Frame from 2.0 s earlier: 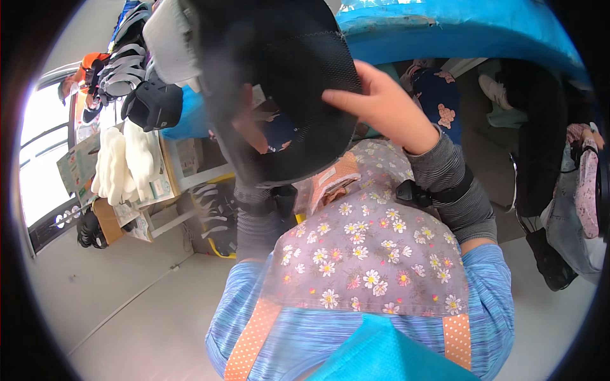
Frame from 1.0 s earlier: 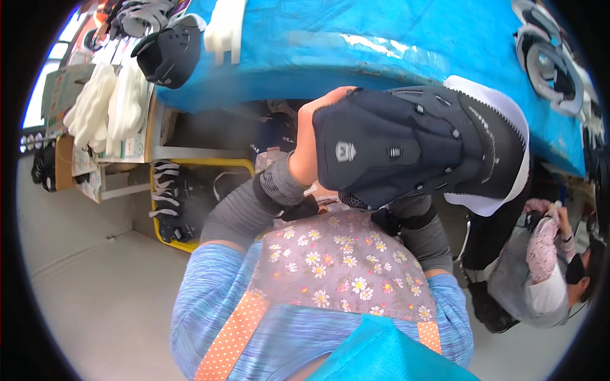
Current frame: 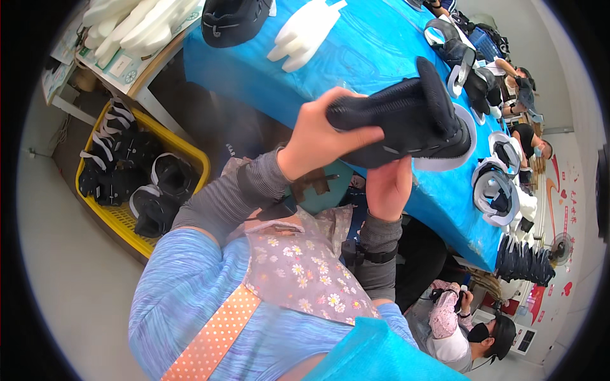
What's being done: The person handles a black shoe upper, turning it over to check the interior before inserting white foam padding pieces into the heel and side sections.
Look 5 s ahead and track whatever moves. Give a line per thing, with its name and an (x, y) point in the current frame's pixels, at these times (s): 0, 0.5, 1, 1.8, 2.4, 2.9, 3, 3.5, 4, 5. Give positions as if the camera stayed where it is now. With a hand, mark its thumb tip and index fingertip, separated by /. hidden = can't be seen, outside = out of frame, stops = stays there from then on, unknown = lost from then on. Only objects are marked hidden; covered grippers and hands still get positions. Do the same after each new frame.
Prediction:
black shoe upper with padded collar: (405, 119) (388, 77) (326, 58) (332, 39) outside (245, 6) (230, 12) (231, 4) (226, 8) (241, 2)
left hand: (376, 142)/(367, 101) (359, 124)/(345, 87) (316, 92)/(286, 37) (333, 121)/(291, 105) outside (216, 4)/(218, 7) (203, 7)/(205, 10) outside outside (289, 46)/(280, 32)
right hand: (413, 159)/(403, 132) (377, 99)/(363, 89) (374, 82)/(343, 67) (375, 81)/(359, 75) outside (248, 43)/(261, 27) (239, 28)/(256, 19) outside outside (339, 76)/(345, 57)

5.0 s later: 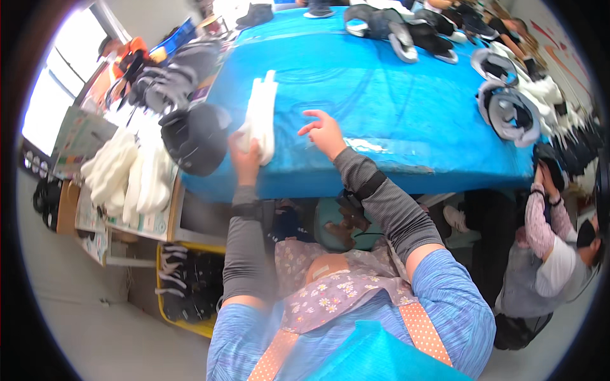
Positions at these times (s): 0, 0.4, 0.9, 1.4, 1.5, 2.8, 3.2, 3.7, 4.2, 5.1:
bunch of white foam padding pieces: (260, 119) (256, 109) (275, 106) (269, 104) (269, 104) (264, 106) (265, 107) (285, 116) stops
single white foam padding strip: hidden (257, 111) (366, 49) (373, 47) (377, 46) (366, 50) (399, 19) (410, 51) (475, 80) (505, 79)
black shoe upper with grey lining: (396, 34) (396, 34) (396, 34) (396, 34) (396, 34) (395, 38) (419, 36) (420, 87) (462, 124) (434, 129)
black shoe upper with grey lining: (364, 21) (364, 21) (364, 21) (364, 21) (364, 21) (364, 21) (382, 37) (355, 75) (365, 65) (347, 76)
left hand: (257, 138)/(244, 132) (241, 136)/(232, 129) (267, 140)/(252, 128) (265, 148)/(251, 134) (264, 150)/(250, 136) (267, 147)/(255, 134) (267, 145)/(255, 132) (327, 134)/(314, 114) (353, 95)/(346, 89) (329, 48)/(321, 53)
right hand: (309, 133)/(303, 113) (249, 155)/(265, 117) (383, 81)/(383, 78) (390, 60)/(390, 51) (393, 59)/(393, 51) (393, 63)/(393, 60) (436, 38)/(437, 34) (457, 86)/(455, 81) (515, 144)/(515, 142) (489, 131)/(483, 117)

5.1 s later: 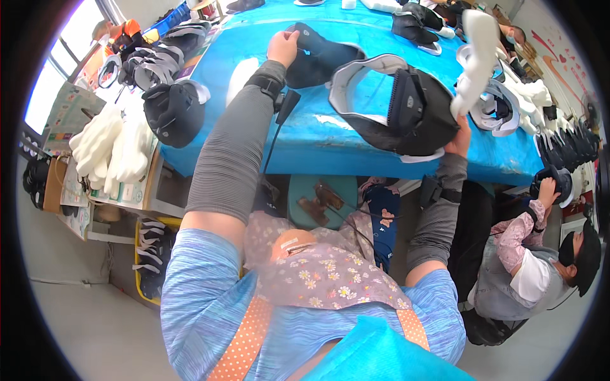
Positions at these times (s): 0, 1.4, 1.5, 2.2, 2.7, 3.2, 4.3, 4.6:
single white foam padding strip: (477, 62) (340, 120) (340, 118) (345, 123) (344, 124) (370, 127) (344, 126) (340, 139)
black shoe upper with grey lining: (400, 109) (358, 93) (358, 93) (358, 93) (358, 93) (358, 93) (332, 163) (326, 161)
left hand: (300, 31)/(293, 36) (279, 115)/(262, 86) (283, 117)/(262, 85) (327, 160)/(318, 113) (332, 161)/(323, 114) (339, 144)/(318, 88) (309, 125)/(315, 109) (306, 131)/(315, 109)
right hand: (458, 112)/(453, 98) (403, 144)/(408, 127) (402, 144)/(408, 126) (341, 167)/(359, 125) (340, 164)/(357, 122) (393, 142)/(403, 126) (362, 147)/(371, 126) (357, 163)/(362, 141)

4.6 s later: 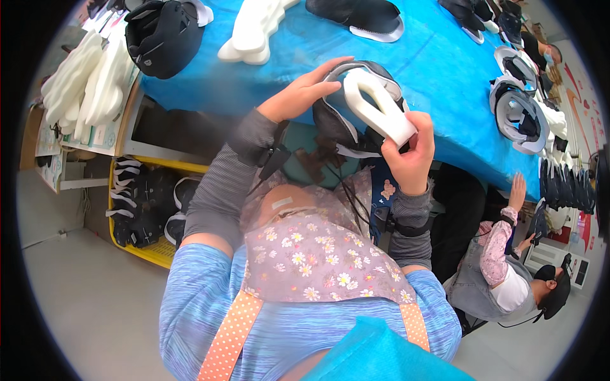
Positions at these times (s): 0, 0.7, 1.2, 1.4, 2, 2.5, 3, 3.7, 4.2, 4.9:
single white foam padding strip: (377, 105) (362, 107) (361, 106) (360, 106) (355, 92) (356, 96) (350, 95) (359, 104) (362, 103) (362, 88)
black shoe upper with grey lining: (348, 122) (358, 114) (357, 113) (357, 113) (369, 105) (389, 106) (389, 107) (392, 107) (395, 110) (364, 114)
left hand: (338, 83)/(352, 59) (330, 112)/(350, 62) (331, 113)/(351, 62) (332, 112)/(352, 63) (346, 78)/(349, 60) (345, 75)/(372, 60) (343, 70)/(363, 66) (363, 98)/(383, 91) (374, 99)/(383, 89) (377, 78)/(392, 59)
right hand: (389, 138)/(404, 117) (380, 138)/(392, 113) (377, 134)/(388, 110) (375, 133)/(385, 109) (373, 123)/(380, 96) (366, 120)/(382, 105) (356, 119)/(373, 108) (360, 122)/(382, 113) (361, 128)/(381, 117) (370, 118)/(373, 102)

